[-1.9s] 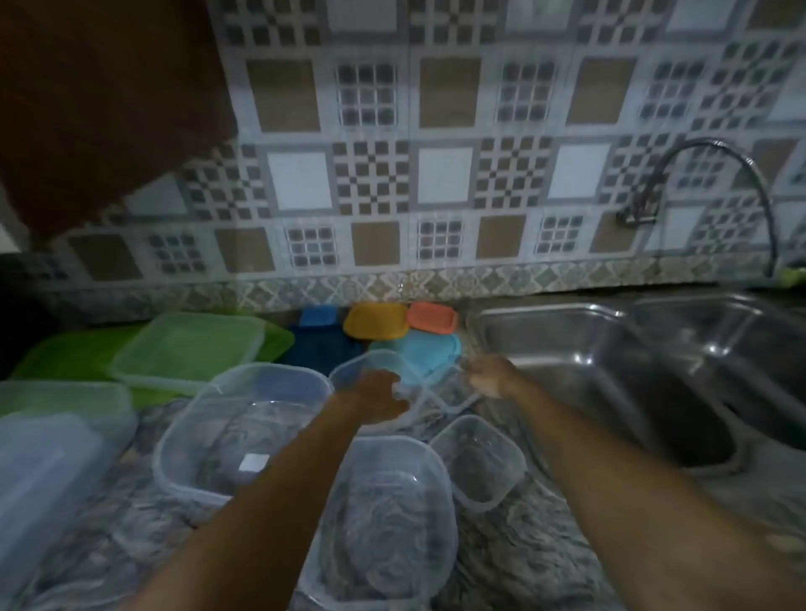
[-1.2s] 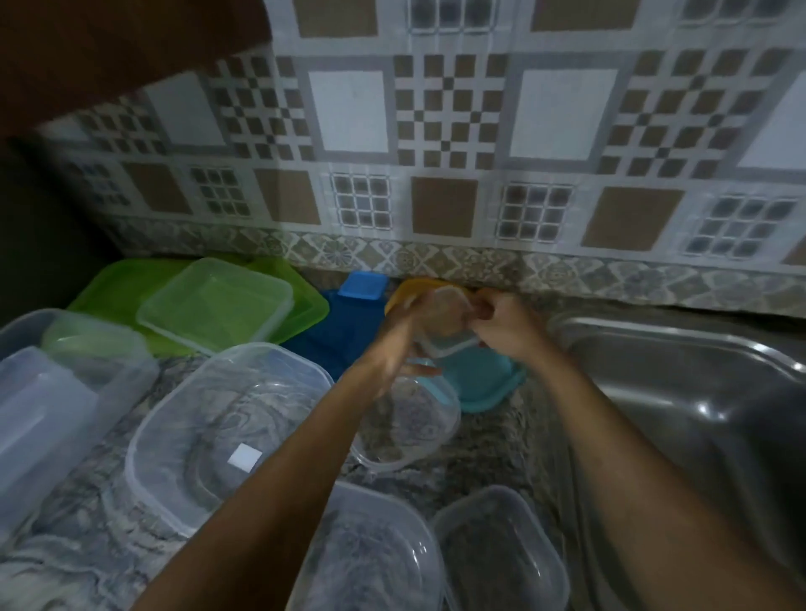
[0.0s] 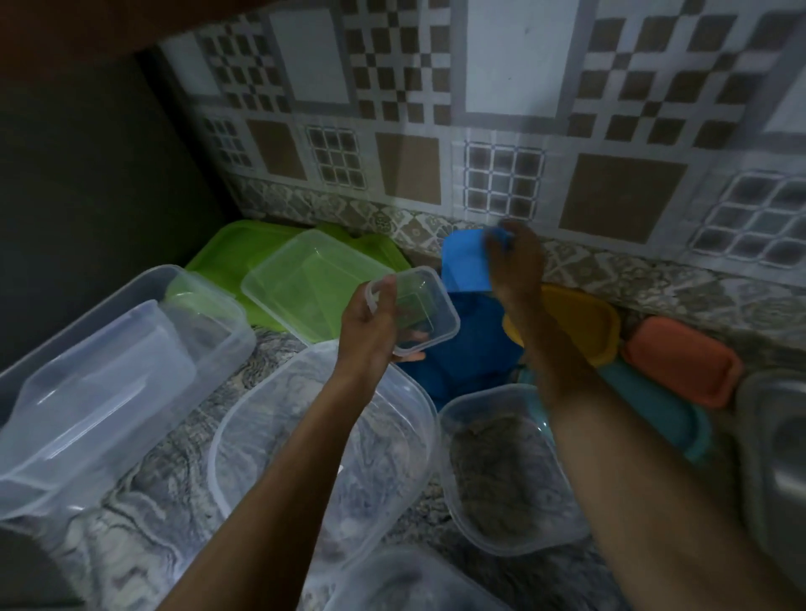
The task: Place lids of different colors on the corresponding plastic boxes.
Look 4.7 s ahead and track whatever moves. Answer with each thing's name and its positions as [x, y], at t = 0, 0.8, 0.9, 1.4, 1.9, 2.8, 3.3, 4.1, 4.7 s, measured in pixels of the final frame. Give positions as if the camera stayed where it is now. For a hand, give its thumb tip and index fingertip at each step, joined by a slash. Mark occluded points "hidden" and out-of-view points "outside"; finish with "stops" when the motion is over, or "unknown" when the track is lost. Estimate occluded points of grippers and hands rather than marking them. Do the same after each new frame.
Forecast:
small clear square box: outside outside outside outside outside [620, 407] [609, 403] [584, 544] hidden
tiny bright blue lid: [472, 259] [555, 492] [580, 523] outside outside [609, 406] [596, 403] hidden hidden
small coral red lid: [683, 360] [683, 360] [683, 360] [683, 360] [683, 360] [684, 355] [750, 329] [624, 483] [623, 486]
left hand: [391, 276]/[399, 283] [525, 444]/[525, 429] [539, 461]/[534, 449] outside/[641, 582] [615, 571]/[605, 587] [592, 366]/[571, 353] [575, 365]/[567, 354] [538, 425]/[593, 458] [567, 459]/[585, 459]
right hand: [491, 234]/[500, 231] [592, 449]/[603, 427] [619, 480]/[620, 455] outside outside [676, 369]/[700, 360] [747, 349]/[752, 344] [609, 579]/[607, 536] [682, 478]/[659, 467]

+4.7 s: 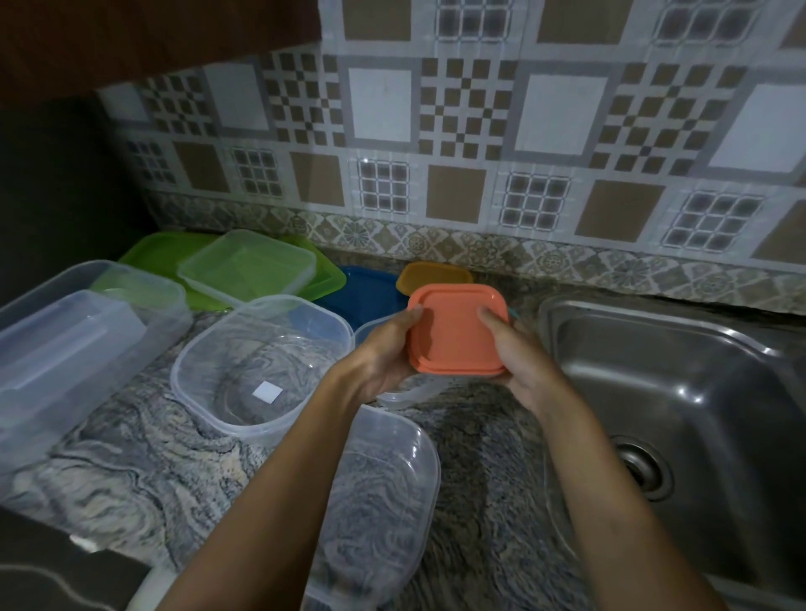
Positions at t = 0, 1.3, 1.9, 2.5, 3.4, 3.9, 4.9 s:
medium clear square box: [403, 377] [426, 368] [443, 377] [447, 375] [444, 405] [445, 409] [460, 383]
small coral red lid: [457, 329] [510, 349] [445, 368] [446, 377] hidden hidden hidden
yellow-orange square lid: [433, 277] [433, 277] [433, 277] [434, 282] [448, 366] [445, 371] [466, 359]
left hand: [422, 308]/[437, 320] [398, 340]/[389, 344] [401, 344]/[397, 353] [415, 336]/[412, 349] [408, 348]/[399, 346] [408, 366]/[398, 328] [447, 359]/[408, 321]
right hand: [477, 306]/[472, 313] [543, 332]/[536, 335] [477, 344]/[490, 345] [453, 281]/[464, 285] [487, 371]/[498, 360] [472, 378]/[485, 356] [513, 344]/[511, 351]

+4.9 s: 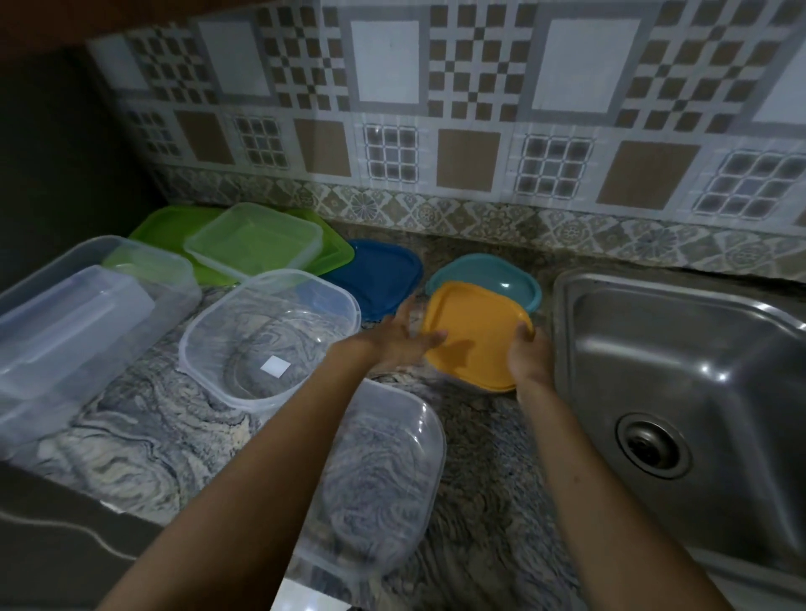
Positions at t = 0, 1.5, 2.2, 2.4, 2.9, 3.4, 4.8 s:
large clear square box: [371, 479] [457, 372] [459, 370] [460, 379] [457, 397] [457, 405] [409, 340]
extra-large clear square box with white sticker: [268, 341] [268, 341] [268, 341] [268, 341] [268, 341] [268, 341] [318, 368]
yellow-orange square lid: [476, 335] [456, 361] [455, 359] [453, 368] hidden hidden hidden
turquoise square lid: [485, 280] [485, 280] [516, 216] [485, 269] [457, 352] [460, 352] [379, 293]
left hand: [454, 335]/[415, 295] [421, 314]/[410, 315] [417, 311]/[411, 313] [401, 290]/[408, 306] [404, 318]/[405, 316] [410, 324]/[408, 292] [269, 322]/[239, 343]
right hand: [525, 320]/[523, 327] [517, 299]/[520, 314] [567, 202]/[573, 193] [538, 242]/[539, 225] [514, 330]/[517, 319] [512, 331]/[513, 314] [442, 272]/[442, 271]

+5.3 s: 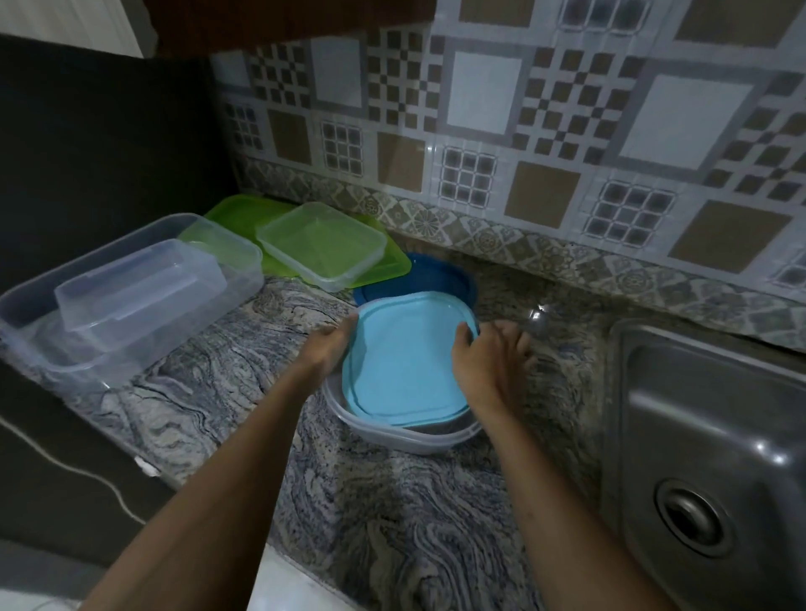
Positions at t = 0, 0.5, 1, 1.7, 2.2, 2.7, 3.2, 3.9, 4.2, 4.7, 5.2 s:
extra-large clear square box with white sticker: [405, 384] [406, 376] [409, 377] [476, 419] [477, 435] [474, 443] [471, 450] [473, 481] [474, 496] [476, 523] [481, 597]
turquoise square lid: [408, 359] [405, 374] [404, 377] [470, 416] hidden hidden hidden hidden hidden hidden hidden
large dark blue lid: [426, 280] [426, 280] [425, 274] [507, 348] [496, 385] [489, 393] [489, 400] [491, 381] [492, 381] [475, 488] outside
left hand: [356, 311]/[360, 347] [371, 316]/[337, 342] [369, 312]/[350, 340] [396, 307]/[422, 331] [425, 339]/[424, 342] [427, 341]/[427, 340] [426, 350]/[426, 322] [442, 337]/[438, 307] [435, 332]/[430, 310] [428, 390]/[436, 370] [429, 441]/[429, 418]
right hand: [467, 326]/[481, 334] [491, 315]/[485, 324] [457, 299]/[462, 304] [584, 363]/[582, 335] [570, 405]/[564, 387] [583, 407]/[567, 429] [551, 397]/[586, 373] [539, 360]/[568, 340] [552, 357]/[577, 350] [594, 465]/[592, 445] [595, 517]/[616, 499]

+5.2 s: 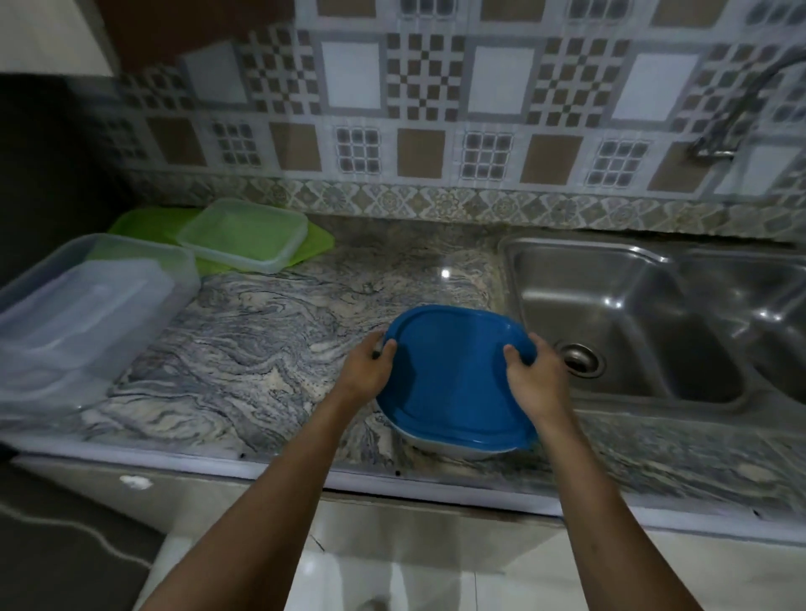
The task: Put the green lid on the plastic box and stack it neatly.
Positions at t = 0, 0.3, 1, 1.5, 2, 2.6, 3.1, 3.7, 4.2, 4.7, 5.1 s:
large dark blue lid: [458, 377] [459, 380] [386, 300] stops
small clear rectangular box: [243, 234] [243, 234] [243, 234] [254, 221] [238, 244] [247, 298] [246, 321] [256, 342] [276, 356] [283, 350] [282, 346]
small green rectangular lid: [287, 239] [287, 239] [287, 239] [287, 239] [287, 239] [287, 239] [311, 220] [291, 307] [281, 341] [286, 340] [282, 335]
left hand: [393, 339]/[387, 330] [282, 322]/[270, 309] [151, 295]/[138, 287] [155, 291]/[143, 299] [174, 233]/[186, 244] [199, 306]/[209, 309] [202, 330]/[213, 325] [173, 318]/[213, 333] [226, 329]/[223, 335] [228, 326]/[213, 324] [228, 321]/[218, 333]
right hand: [508, 343]/[519, 334] [402, 313]/[411, 299] [265, 255]/[282, 268] [290, 254]/[282, 256] [299, 219]/[302, 231] [287, 235]/[283, 265] [307, 222]/[309, 223] [285, 226]/[297, 237] [271, 266]/[293, 280] [279, 264]/[295, 268] [289, 293]/[288, 289]

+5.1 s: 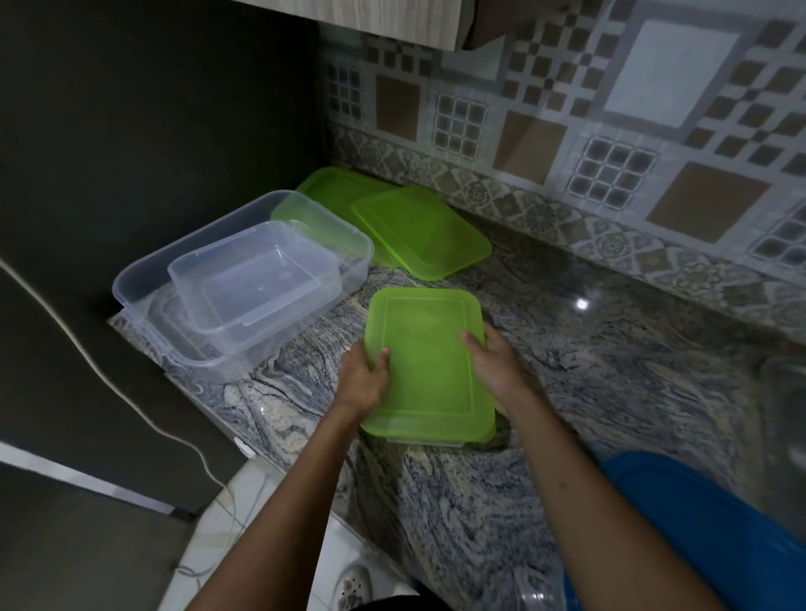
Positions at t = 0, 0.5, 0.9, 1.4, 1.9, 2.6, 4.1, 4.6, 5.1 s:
small clear rectangular box: [428, 388] [429, 386] [427, 386] [430, 383] [431, 385] [433, 386] [451, 324] [418, 377] hidden
small green rectangular lid: [427, 363] [428, 364] [428, 363] [429, 361] [431, 364] [433, 364] [451, 297] [417, 358] [401, 364]
medium clear rectangular box: [254, 282] [254, 282] [254, 282] [254, 282] [254, 282] [254, 282] [387, 319] [415, 377] [400, 372]
left hand: [388, 346]/[370, 345] [386, 336]/[366, 314] [386, 334]/[367, 338] [396, 326]/[375, 302] [390, 322]/[364, 313] [393, 322]/[369, 316] [336, 303]/[344, 314] [358, 345]/[359, 367] [364, 325]/[349, 321]
right hand: [462, 334]/[459, 324] [462, 332]/[480, 326] [461, 334]/[471, 339] [465, 316]/[482, 298] [461, 297]/[470, 290] [472, 319]/[482, 343] [481, 265]/[483, 273] [448, 331]/[456, 334] [463, 277]/[457, 284]

